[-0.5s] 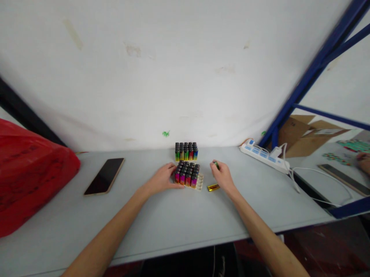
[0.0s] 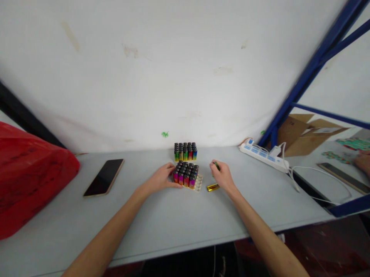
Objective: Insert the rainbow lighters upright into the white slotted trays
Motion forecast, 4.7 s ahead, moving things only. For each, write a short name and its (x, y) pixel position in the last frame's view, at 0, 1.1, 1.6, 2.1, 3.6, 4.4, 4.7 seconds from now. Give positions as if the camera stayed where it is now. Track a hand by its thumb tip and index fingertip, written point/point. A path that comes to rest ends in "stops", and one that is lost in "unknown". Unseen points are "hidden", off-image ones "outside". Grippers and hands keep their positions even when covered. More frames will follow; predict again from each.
green and yellow lighter: (217, 165) (203, 171) (201, 172) (201, 172) (201, 172) hidden hidden
blue and yellow lighter: hidden hidden (222, 178) (223, 164) (209, 170) (200, 173) (200, 173)
right hand: (210, 163)/(214, 172) (200, 171)/(206, 176) (216, 168)/(216, 168) (217, 163)/(218, 163) (206, 166)/(210, 174) (201, 179)/(208, 183) (210, 186)/(213, 182)

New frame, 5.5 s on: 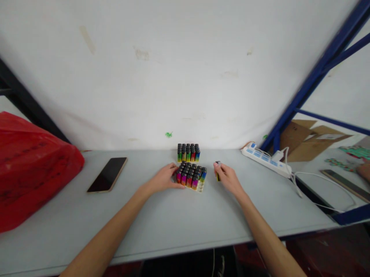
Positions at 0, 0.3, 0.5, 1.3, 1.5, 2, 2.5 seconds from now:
gold and yellow lighter: (218, 172) (218, 170) (218, 169) (219, 170) (219, 170) (208, 180) (203, 181)

